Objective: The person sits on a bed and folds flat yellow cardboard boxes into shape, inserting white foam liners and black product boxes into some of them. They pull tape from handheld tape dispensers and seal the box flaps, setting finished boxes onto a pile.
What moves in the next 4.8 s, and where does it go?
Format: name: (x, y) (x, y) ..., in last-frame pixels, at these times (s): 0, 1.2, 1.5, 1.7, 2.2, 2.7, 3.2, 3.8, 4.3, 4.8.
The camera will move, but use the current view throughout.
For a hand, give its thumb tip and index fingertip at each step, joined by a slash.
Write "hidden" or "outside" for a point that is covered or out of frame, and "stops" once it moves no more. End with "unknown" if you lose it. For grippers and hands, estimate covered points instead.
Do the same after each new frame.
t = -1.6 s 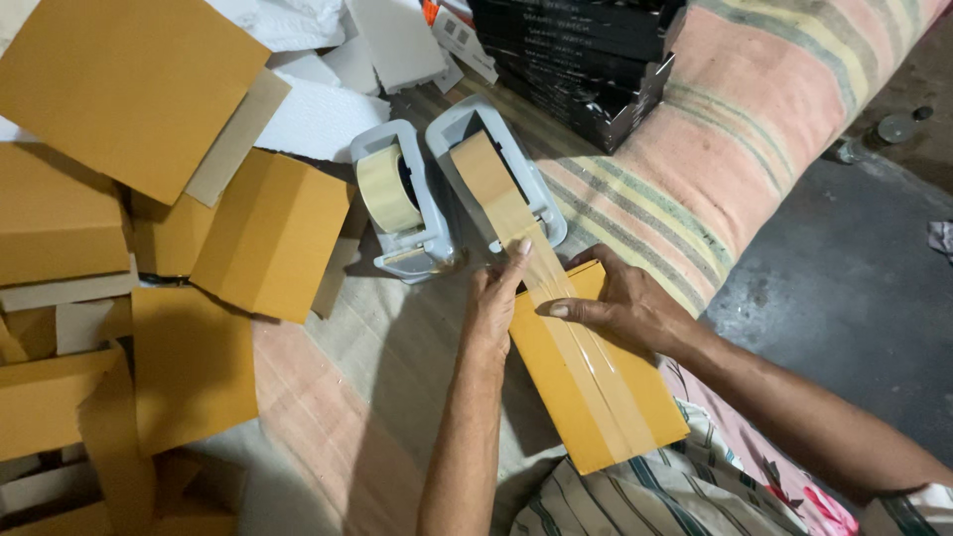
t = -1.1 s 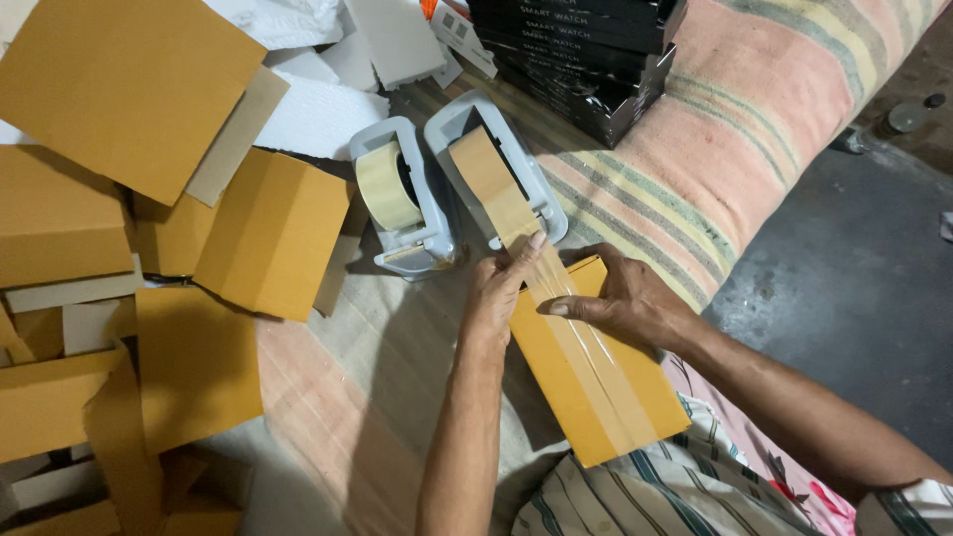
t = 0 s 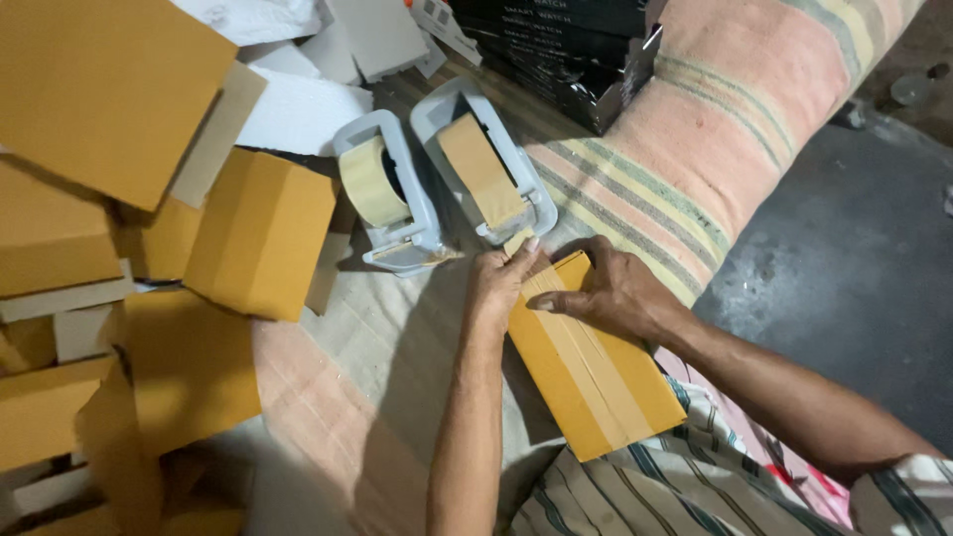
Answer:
small yellow cardboard box: (594, 360) (539, 376) (547, 388) (535, 389) (534, 410) (439, 374) (453, 367) stops
left hand: (533, 236)/(544, 253) (528, 372)/(520, 346) (463, 408)/(424, 369) (598, 514)/(497, 488) (530, 470)/(514, 436) (388, 500)/(338, 472) (463, 429)/(414, 391) (354, 473)/(361, 404) (433, 326)/(421, 333) (439, 323)/(412, 313)
right hand: (542, 307)/(578, 253) (525, 433)/(542, 346) (555, 431)/(563, 361) (556, 402)/(557, 356) (554, 389)/(546, 360) (518, 419)/(477, 345) (493, 352)/(476, 282) (396, 426)/(349, 374) (449, 328)/(441, 291) (457, 321)/(446, 292)

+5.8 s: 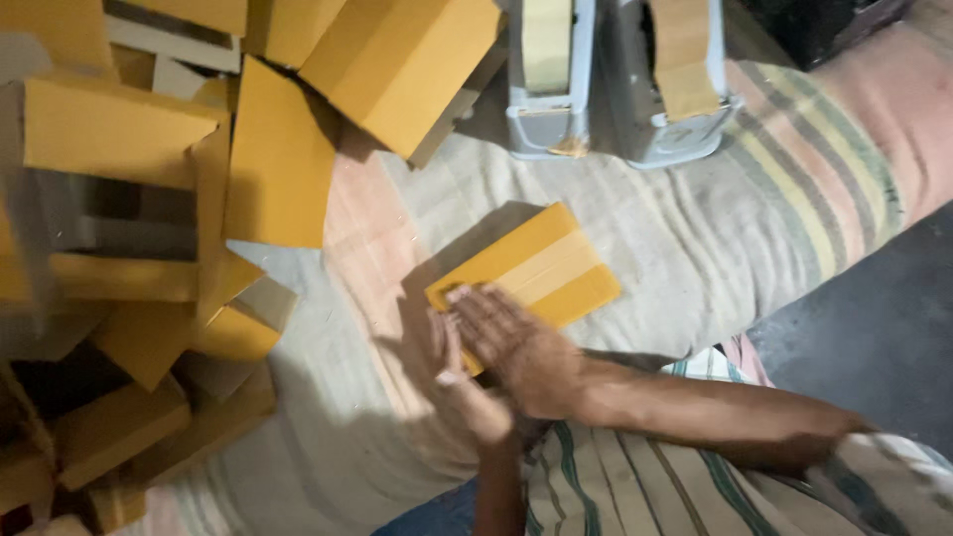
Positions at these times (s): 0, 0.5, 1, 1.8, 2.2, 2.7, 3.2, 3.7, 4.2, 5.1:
small yellow cardboard box: (524, 286) (517, 289) (528, 267) (568, 339) (561, 348) (566, 325) (534, 300) (526, 260) (534, 267) (537, 266)
left hand: (437, 374)/(447, 314) (427, 370)/(442, 336) (480, 293)/(446, 258) (580, 381)/(517, 277) (554, 332)/(497, 291) (477, 293)/(475, 265) (576, 397)/(488, 338) (587, 325)/(500, 278) (574, 353)/(516, 304) (522, 218)/(505, 175)
right hand: (490, 388)/(457, 313) (529, 282)/(537, 208) (592, 199)/(580, 170) (567, 345)/(551, 370) (613, 295)/(566, 304) (601, 259)/(576, 243) (470, 298)/(469, 224) (487, 271)/(471, 201) (588, 357)/(583, 271) (579, 324)/(607, 244)

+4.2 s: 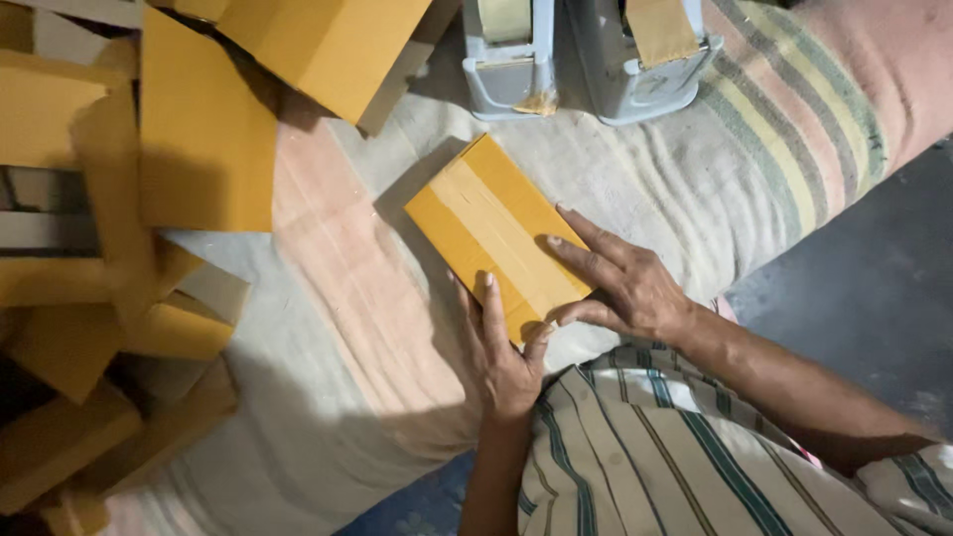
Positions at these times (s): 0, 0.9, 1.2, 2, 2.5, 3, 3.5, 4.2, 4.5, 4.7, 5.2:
short strip of brown tape: hidden hidden hidden hidden hidden hidden (683, 39) (652, 92) (635, 110) (630, 114) (610, 130)
left hand: (547, 325)/(485, 277) (487, 185)/(466, 139) (489, 184)/(468, 139) (479, 181)/(449, 132) (543, 148)/(533, 137) (604, 137)/(617, 117) (632, 127)/(653, 106) (594, 115)/(617, 115) (573, 104)/(607, 111) (612, 97)/(617, 108) (616, 109)/(602, 130)
right hand: (562, 328)/(553, 238) (551, 294)/(577, 208) (560, 279)/(577, 208) (544, 338)/(534, 245) (698, 64)/(706, 44) (633, 45)/(648, 56) (704, 79)/(703, 82) (675, 130)/(714, 84) (659, 145)/(698, 104) (647, 148)/(683, 110) (625, 155)/(651, 124)

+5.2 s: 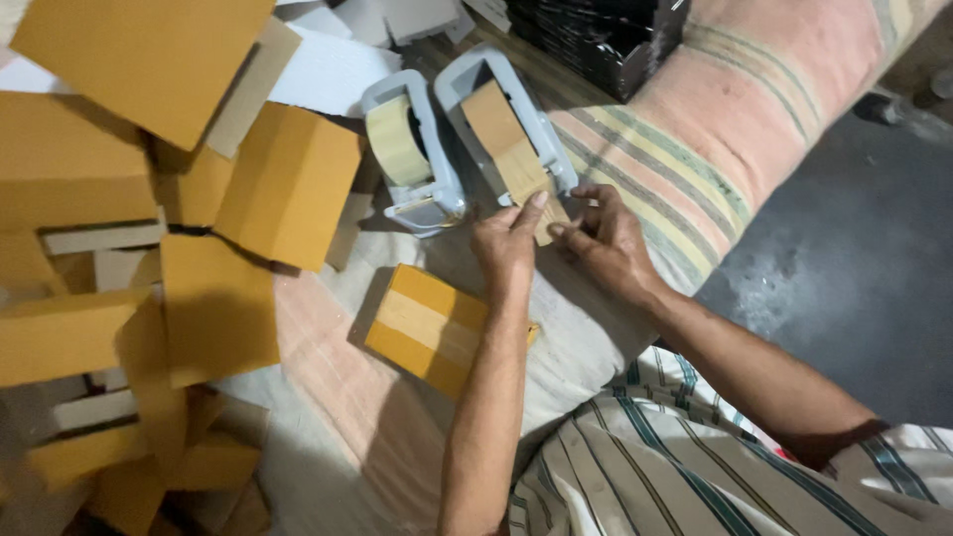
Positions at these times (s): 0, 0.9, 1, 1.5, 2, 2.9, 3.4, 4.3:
small yellow cardboard box: (447, 332) (447, 332) (447, 332) (442, 380) (445, 376) (425, 383) (403, 340) (402, 338)
short strip of brown tape: (542, 210) (408, 289) (417, 289) (415, 302) (412, 295) (395, 312) (411, 311) (427, 331)
left hand: (540, 194)/(539, 210) (393, 298)/(404, 287) (402, 298)/(418, 296) (404, 316)/(401, 305) (404, 309)/(401, 308) (394, 351)/(370, 328) (413, 331)/(359, 326) (427, 361)/(396, 351)
right hand: (558, 229)/(576, 196) (424, 281)/(395, 246) (432, 288)/(408, 249) (434, 290)/(386, 236) (429, 287)/(377, 241) (443, 332)/(444, 264) (439, 297)/(429, 231) (445, 378)/(450, 292)

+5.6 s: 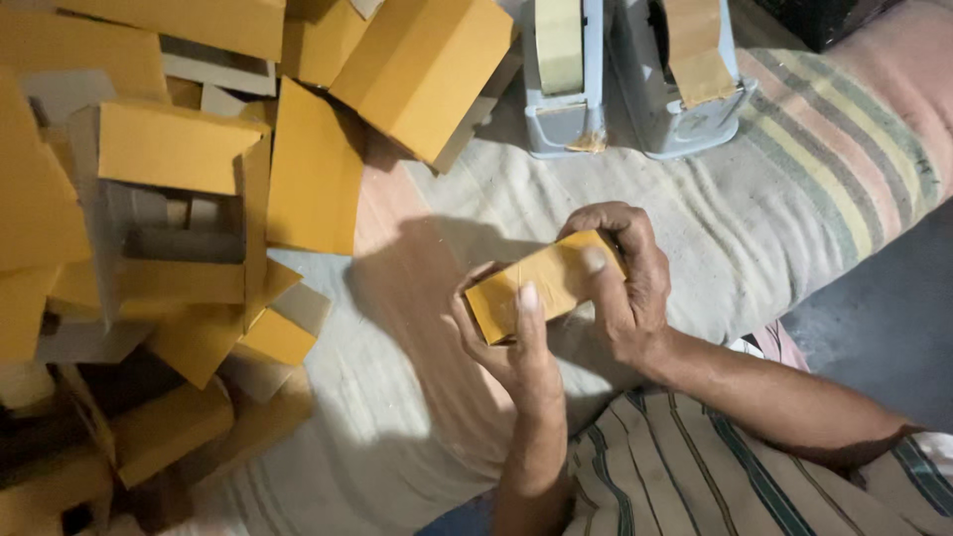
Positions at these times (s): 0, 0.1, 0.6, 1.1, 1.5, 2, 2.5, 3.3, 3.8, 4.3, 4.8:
small yellow cardboard box: (543, 286) (547, 295) (533, 306) (523, 311) (513, 276) (531, 259) (519, 261) (518, 264) (533, 266) (533, 255) (523, 249)
short strip of brown tape: (548, 281) (548, 292) (537, 298) (530, 305) hidden hidden hidden hidden hidden hidden hidden
left hand: (507, 297)/(491, 269) (503, 299)/(499, 279) (499, 311)/(495, 284) (486, 312)/(476, 286) (409, 317)/(419, 281) (453, 294)/(443, 260) (479, 264)/(448, 241) (506, 233)/(499, 224) (477, 232)/(469, 234) (547, 332)/(489, 248) (506, 271)/(471, 235)
right hand: (603, 254)/(587, 227) (602, 263)/(589, 237) (564, 289)/(571, 253) (560, 286)/(559, 254) (493, 226)/(505, 199) (484, 279)/(483, 214) (524, 233)/(531, 176) (525, 238)/(530, 216) (533, 224)/(543, 206) (530, 311)/(498, 235) (540, 282)/(528, 207)

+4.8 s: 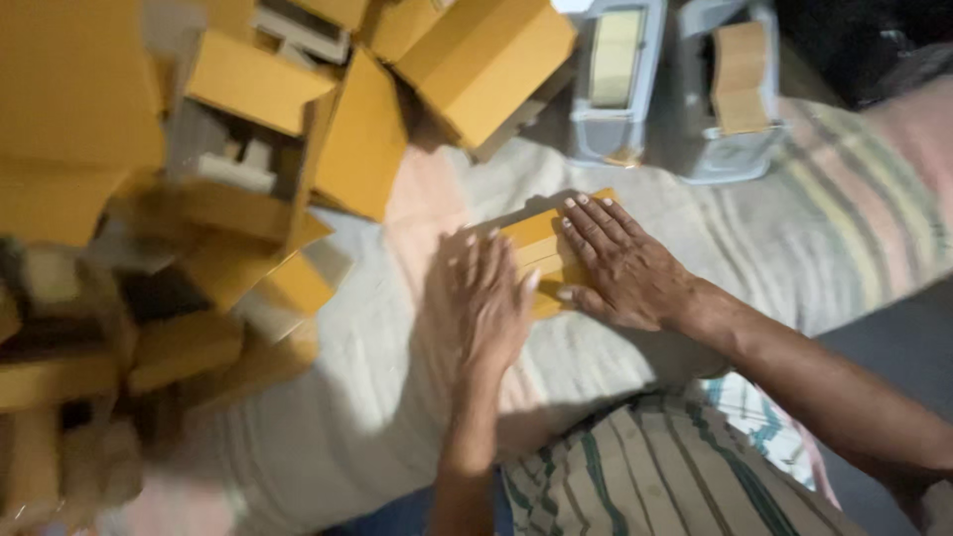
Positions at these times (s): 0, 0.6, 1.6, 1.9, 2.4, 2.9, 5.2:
small yellow cardboard box: (551, 256) (564, 265) (558, 265) (560, 266) (563, 263) (512, 261) hidden
left hand: (530, 274)/(504, 234) (510, 223)/(478, 218) (502, 255)/(480, 241) (503, 260)/(474, 249) (500, 257)/(477, 244) (487, 283)/(477, 269) (509, 313)/(502, 301)
right hand: (562, 290)/(564, 217) (544, 226)/(570, 206) (607, 222)/(617, 187) (609, 212)/(611, 200) (610, 205)/(609, 199) (576, 236)/(598, 230) unknown

